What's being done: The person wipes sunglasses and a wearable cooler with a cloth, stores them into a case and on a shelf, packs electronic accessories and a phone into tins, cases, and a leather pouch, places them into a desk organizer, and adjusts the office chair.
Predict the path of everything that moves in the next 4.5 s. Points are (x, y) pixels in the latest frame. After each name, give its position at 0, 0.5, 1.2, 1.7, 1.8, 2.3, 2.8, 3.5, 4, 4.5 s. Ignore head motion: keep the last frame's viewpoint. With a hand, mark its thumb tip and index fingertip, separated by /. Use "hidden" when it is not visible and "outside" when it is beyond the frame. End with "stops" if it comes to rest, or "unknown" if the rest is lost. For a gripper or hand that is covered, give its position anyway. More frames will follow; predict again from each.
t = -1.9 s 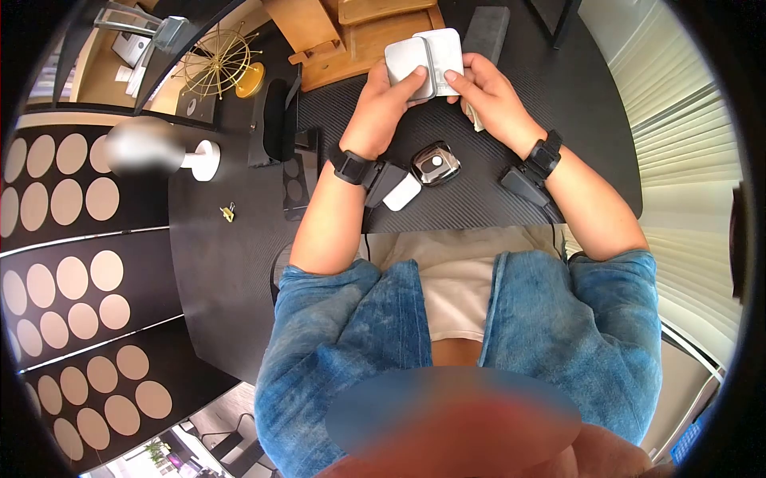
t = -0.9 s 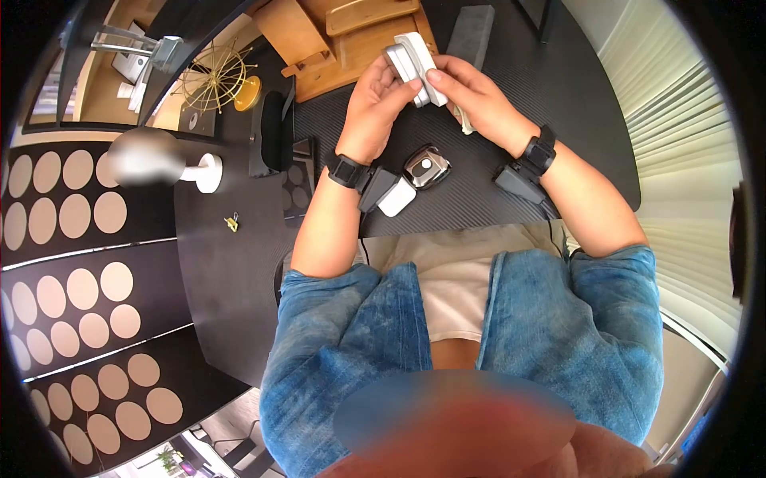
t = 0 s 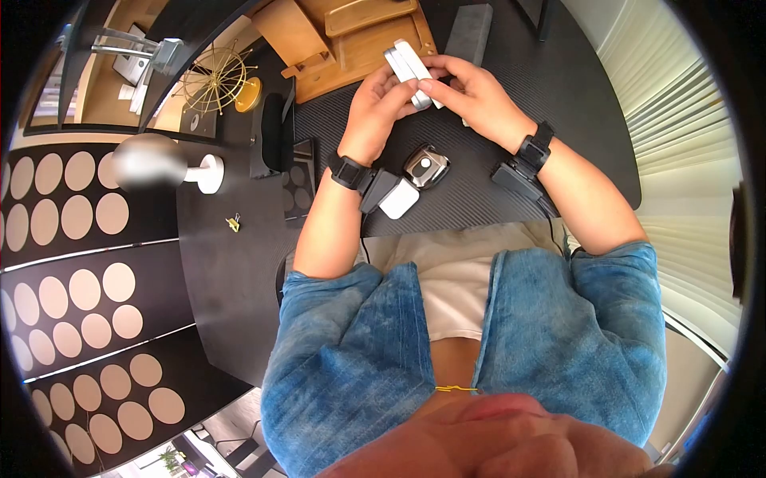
left hand: (409, 82)/(417, 67) (407, 84)/(418, 73) (391, 75)/(420, 66) (386, 72)/(420, 66) (386, 72)/(421, 66) (380, 70)/(421, 69) (390, 72)/(423, 74) (403, 79)/(421, 69) (403, 79)/(424, 72) (410, 82)/(425, 74)
right hand: (422, 87)/(422, 67) (422, 90)/(424, 65) (420, 99)/(423, 63) (420, 103)/(426, 65) (421, 104)/(428, 64) (419, 110)/(425, 61) (423, 102)/(422, 67) (427, 89)/(421, 61) stops

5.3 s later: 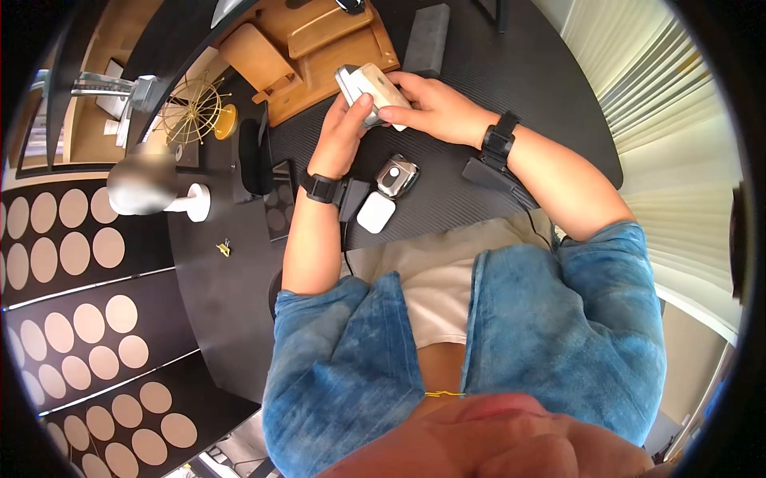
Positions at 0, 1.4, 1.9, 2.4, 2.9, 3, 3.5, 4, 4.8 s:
white magnetic battery pack with coiled cable: (381, 92) (392, 78) (379, 90) (395, 71) (399, 63) (400, 63) (399, 64) (397, 65) (378, 110)
gray metal tin: (354, 91) (365, 97) (356, 95) (358, 96) (370, 117) (377, 122) (368, 123) stops
black and silver earbud case: (397, 176) (397, 176) (397, 176) (397, 176) (397, 176) (397, 176) (398, 170) (399, 158) (363, 117)
left hand: (364, 94)/(375, 85) (363, 98)/(379, 89) (372, 101)/(377, 81) (348, 91)/(376, 92) (397, 137)/(353, 113) (401, 141)/(349, 116) (411, 194)/(390, 161) (405, 183)/(391, 152) (353, 125)/(350, 106)
right hand: (383, 115)/(381, 85) (398, 76)/(393, 104) (378, 119)/(377, 86) (402, 65)/(378, 84) (406, 56)/(381, 74) (407, 56)/(381, 74) (406, 57)/(383, 73) (401, 62)/(382, 76) (382, 129)/(367, 104)

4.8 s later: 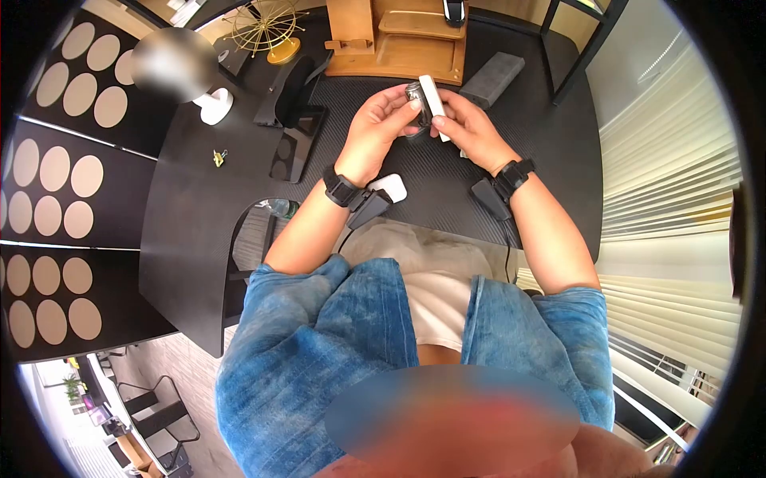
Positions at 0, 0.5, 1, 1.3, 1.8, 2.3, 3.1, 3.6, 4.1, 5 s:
white magnetic battery pack with coiled cable: (434, 105) (452, 94) (447, 95) (447, 95) (446, 95) (446, 95) (322, 143) (330, 144) (333, 141) (337, 135)
black and silver earbud case: (416, 105) (404, 102) (435, 161) (433, 157) (430, 160) (430, 160) hidden hidden hidden hidden
black smartphone: (298, 145) (298, 145) (298, 145) (298, 145) (306, 128) (307, 120) (305, 137) (315, 137) (317, 139) (322, 138)
left hand: (413, 104)/(415, 90) (374, 92)/(413, 88) (437, 181)/(433, 150) (434, 173)/(429, 141) (318, 150)/(289, 130) (299, 122)/(307, 109) (287, 145)/(327, 123) (295, 144)/(335, 124) stops
right hand: (431, 120)/(426, 97) (465, 91)/(429, 92) (459, 94)/(428, 94) (459, 92)/(429, 92) (458, 93)/(429, 94) (457, 94)/(430, 93) (321, 170)/(333, 120) (330, 170)/(342, 118) (330, 167)/(345, 119) (329, 157)/(353, 132)

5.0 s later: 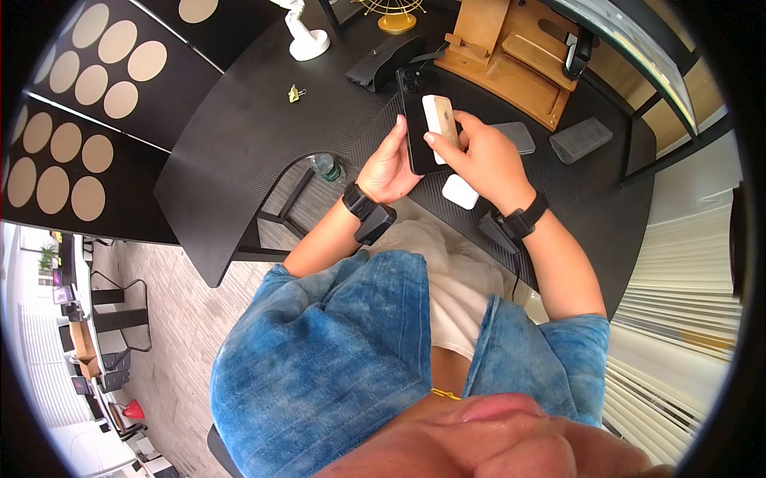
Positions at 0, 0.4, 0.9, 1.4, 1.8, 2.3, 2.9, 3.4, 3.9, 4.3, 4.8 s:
white magnetic battery pack with coiled cable: (440, 125) (439, 128) (439, 129) (439, 130) (432, 136) (428, 140) (421, 148) (433, 162) (430, 134) (429, 135) (427, 140)
black smartphone: (419, 121) (420, 122) (420, 123) (421, 123) (416, 122) (413, 119) (404, 117) (399, 117) (414, 119) stops
left hand: (399, 115)/(438, 112) (414, 125)/(437, 118) unknown
right hand: (427, 143)/(453, 130) (422, 152)/(455, 122) (425, 148)/(459, 127) (426, 147)/(456, 127) (421, 157)/(450, 127) (422, 165)/(450, 131) (427, 176)/(438, 137) (442, 183)/(447, 150) (427, 163)/(448, 124) (425, 164)/(447, 122) (428, 167)/(448, 129)

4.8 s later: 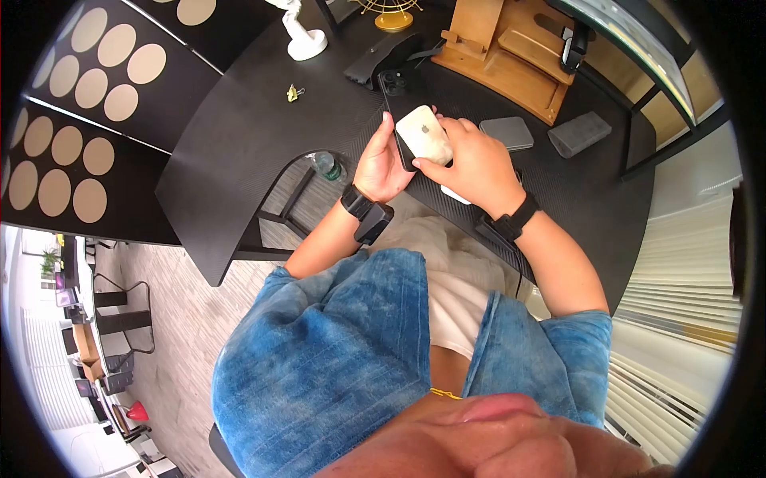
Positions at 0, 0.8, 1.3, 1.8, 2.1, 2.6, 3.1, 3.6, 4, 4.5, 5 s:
white magnetic battery pack with coiled cable: (424, 136) (422, 148) (423, 136) (433, 117) (438, 117) (424, 138) (425, 143) (445, 113) (411, 141) stops
black smartphone: (407, 117) (404, 114) (395, 129) (417, 125) (404, 125) (410, 126) (407, 126) (405, 125) (395, 131) (399, 131) (406, 138)
left hand: (385, 111)/(430, 109) (376, 111)/(421, 107) (345, 114)/(419, 107) (403, 121)/(420, 115) (386, 112)/(420, 111) (371, 109)/(432, 113) (370, 109)/(430, 111) (380, 113)/(418, 112) (363, 114)/(422, 106) (370, 108)/(435, 104) (370, 114)/(425, 100)
right hand: (425, 163)/(444, 125) (428, 174)/(442, 139) (425, 142)/(416, 147) (433, 133)/(443, 127) (432, 140)/(454, 117) (425, 165)/(448, 121) (429, 168)/(444, 128) (443, 119)/(444, 128) (411, 167)/(425, 139) (403, 180)/(424, 144) (409, 165)/(422, 143)

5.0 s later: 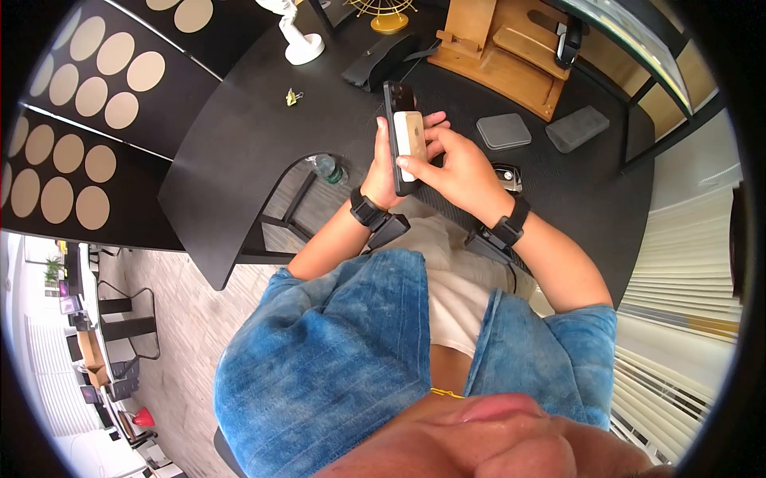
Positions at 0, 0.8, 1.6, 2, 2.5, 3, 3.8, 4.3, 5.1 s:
white magnetic battery pack with coiled cable: (409, 142) (422, 123) (450, 92) (444, 98) (429, 114) (423, 122) (419, 127) (417, 128) (434, 110)
black smartphone: (401, 135) (418, 127) (424, 120) (391, 143) stops
yellow binder clip: (292, 97) (292, 97) (292, 97) (292, 97) (307, 104) (381, 111) (401, 127) (344, 110) (344, 110)
left hand: (367, 114)/(421, 100) (396, 106)/(427, 124) (431, 146)/(408, 97) (352, 98)/(336, 74) (305, 105)/(309, 101) (378, 128)/(368, 94) (404, 145)/(393, 107) (350, 120)/(339, 96) (400, 113)/(412, 97)
right hand: (407, 164)/(419, 142) (424, 125)/(420, 149) (457, 100)/(443, 107) (452, 103)/(440, 114) (429, 126)/(424, 122) (424, 133)/(418, 134) (422, 137)/(409, 137) (422, 139)/(409, 136) (437, 119)/(425, 110)

